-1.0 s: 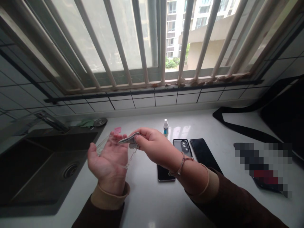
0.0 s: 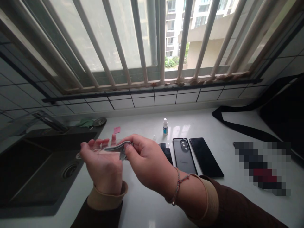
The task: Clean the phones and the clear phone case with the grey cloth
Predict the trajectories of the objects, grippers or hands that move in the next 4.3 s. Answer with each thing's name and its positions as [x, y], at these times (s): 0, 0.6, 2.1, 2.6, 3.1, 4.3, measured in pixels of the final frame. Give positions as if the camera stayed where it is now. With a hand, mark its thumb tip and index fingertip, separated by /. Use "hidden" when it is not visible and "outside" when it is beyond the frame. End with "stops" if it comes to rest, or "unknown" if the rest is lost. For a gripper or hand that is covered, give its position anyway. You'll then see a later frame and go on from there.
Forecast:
clear phone case: [101, 152] [102, 149] [140, 163] [123, 146] [122, 156] [141, 169]
grey cloth: [119, 148] [132, 140] [141, 121] [114, 166] [117, 201] [153, 144]
left hand: [85, 143]/[94, 144] [79, 144]/[89, 144] [139, 137]/[141, 139] [124, 133]/[129, 138] [118, 134]/[123, 138] [143, 150]/[139, 147]
right hand: [127, 145]/[117, 145] [133, 139]/[127, 138] [145, 126]/[137, 121] [126, 168]/[122, 164] [127, 194]/[125, 194] [159, 139]/[159, 147]

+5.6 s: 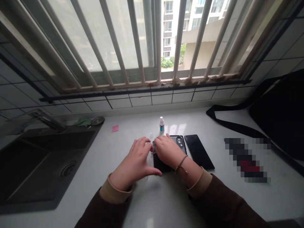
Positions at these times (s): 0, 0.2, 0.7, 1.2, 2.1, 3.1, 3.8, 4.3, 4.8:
grey cloth: [153, 146] [154, 145] [154, 141] [162, 132] [151, 138] [144, 139] [137, 149] [133, 156] [142, 141]
black phone with light frame: [161, 162] [161, 162] [163, 162] [165, 154] [158, 161] [151, 157] [138, 144] [130, 144] [145, 151]
left hand: [160, 176]/[153, 154] [158, 180]/[156, 148] [158, 177]/[155, 138] [168, 163]/[150, 130] [151, 143]/[164, 146] [144, 138]/[151, 132] [129, 138]/[143, 136] [119, 137]/[134, 134] [138, 136]/[149, 136]
right hand: [155, 146]/[155, 147] [156, 145]/[155, 145] [156, 140]/[155, 141] [166, 128]/[162, 128] [157, 139]/[151, 136] [150, 147]/[141, 140] [142, 160]/[131, 159] [139, 166]/[128, 164] [146, 152]/[137, 146]

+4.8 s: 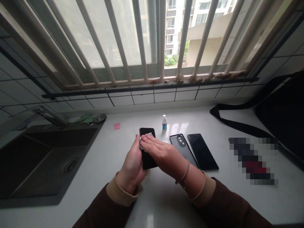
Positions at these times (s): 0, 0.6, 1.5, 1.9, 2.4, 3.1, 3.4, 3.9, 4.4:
grey cloth: [145, 139] [149, 134] [144, 143] [149, 135] [150, 135] [152, 147] [162, 131] [146, 142] [144, 164]
black phone with light frame: [148, 149] [151, 151] [140, 144] [148, 151] [146, 149] [136, 143] [146, 148] [148, 153] [142, 147]
left hand: [141, 134]/[153, 134] [142, 136]/[153, 132] [134, 134]/[148, 133] [143, 134]/[153, 132] [140, 134]/[151, 132] [128, 134]/[141, 132] [141, 134]/[152, 137] [141, 135]/[154, 134] [133, 134]/[147, 136]
right hand: [149, 150]/[140, 144] [155, 142]/[147, 134] [149, 151]/[139, 150] [156, 141]/[147, 136] [157, 141]/[148, 138] [156, 138]/[151, 145] [167, 126]/[161, 127] [152, 150]/[142, 148] [149, 165]/[138, 168]

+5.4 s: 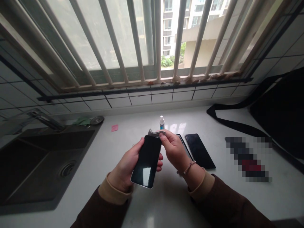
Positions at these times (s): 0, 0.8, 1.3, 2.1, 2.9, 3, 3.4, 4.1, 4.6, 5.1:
grey cloth: [155, 134] [146, 141] [146, 147] [135, 165] [157, 134] [157, 136] [150, 141] [147, 151] [136, 172] [132, 165]
black phone with light frame: [147, 161] [139, 148] [130, 144] [123, 144] [147, 159] [147, 160] [148, 167] [147, 169] [139, 151] [134, 150]
left hand: [146, 139]/[160, 148] [131, 137]/[142, 135] [120, 137]/[132, 131] [106, 142]/[121, 132] [146, 138]/[160, 144] [146, 139]/[160, 146] [151, 142]/[161, 150] [153, 144]/[158, 141] [138, 135]/[149, 144] [127, 135]/[140, 138]
right hand: [160, 134]/[153, 137] [152, 145]/[143, 142] [151, 149]/[141, 147] [141, 168]/[130, 165] [158, 137]/[152, 136] [158, 139]/[151, 136] [154, 145]/[146, 140] [151, 156]/[142, 154] [146, 179]/[136, 180] [139, 187]/[135, 186]

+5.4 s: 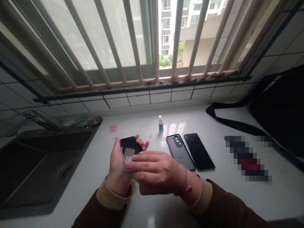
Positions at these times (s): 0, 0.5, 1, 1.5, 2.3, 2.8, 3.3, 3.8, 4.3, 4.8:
grey cloth: [129, 165] [136, 158] [160, 135] [149, 140] [151, 150] [154, 149] [159, 148] [157, 151] stops
black phone with light frame: [131, 150] [126, 151] [136, 154] [141, 154] [140, 154] [154, 158] [160, 157] [158, 159] [157, 159] [156, 157]
left hand: [121, 138]/[136, 137] [114, 139]/[132, 133] [131, 136]/[147, 135] [130, 137]/[144, 137] [129, 136]/[143, 137] [144, 139]/[151, 141] [152, 146]/[150, 143] [150, 155]/[149, 153] [149, 156]/[150, 154] [147, 156]/[151, 158]
right hand: [136, 188]/[133, 185] [146, 168]/[140, 170] [164, 132]/[159, 136] [151, 143]/[144, 138] [153, 141]/[150, 148] [153, 143]/[156, 151] [159, 143]/[164, 150] [157, 147]/[159, 154] [157, 148]/[157, 151] [156, 149]/[156, 152]

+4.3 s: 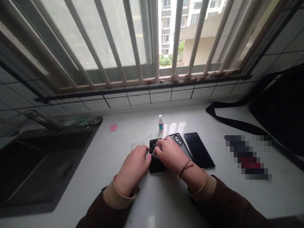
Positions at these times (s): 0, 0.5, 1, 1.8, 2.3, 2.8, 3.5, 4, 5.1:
grey cloth: [156, 151] [155, 151] [155, 151] [156, 145] [168, 137] [164, 137] [156, 138] [155, 142] [147, 145]
black phone case: [180, 146] [180, 146] [180, 146] [180, 146] [177, 155] [174, 152] [151, 153] [149, 158] [155, 162]
left hand: [150, 154]/[151, 153] [147, 155]/[151, 157] [147, 154]/[151, 154] [148, 153]/[151, 150] [151, 152]/[150, 147] [151, 149]/[150, 146] [157, 146]/[158, 135] [150, 142]/[159, 144] [140, 138]/[153, 135]
right hand: [158, 147]/[157, 149] [157, 148]/[156, 151] [157, 149]/[156, 153] [157, 146]/[158, 148] [172, 137]/[173, 138] [179, 136]/[176, 139] [161, 132]/[156, 134] [153, 136]/[153, 141] [149, 147]/[139, 140]

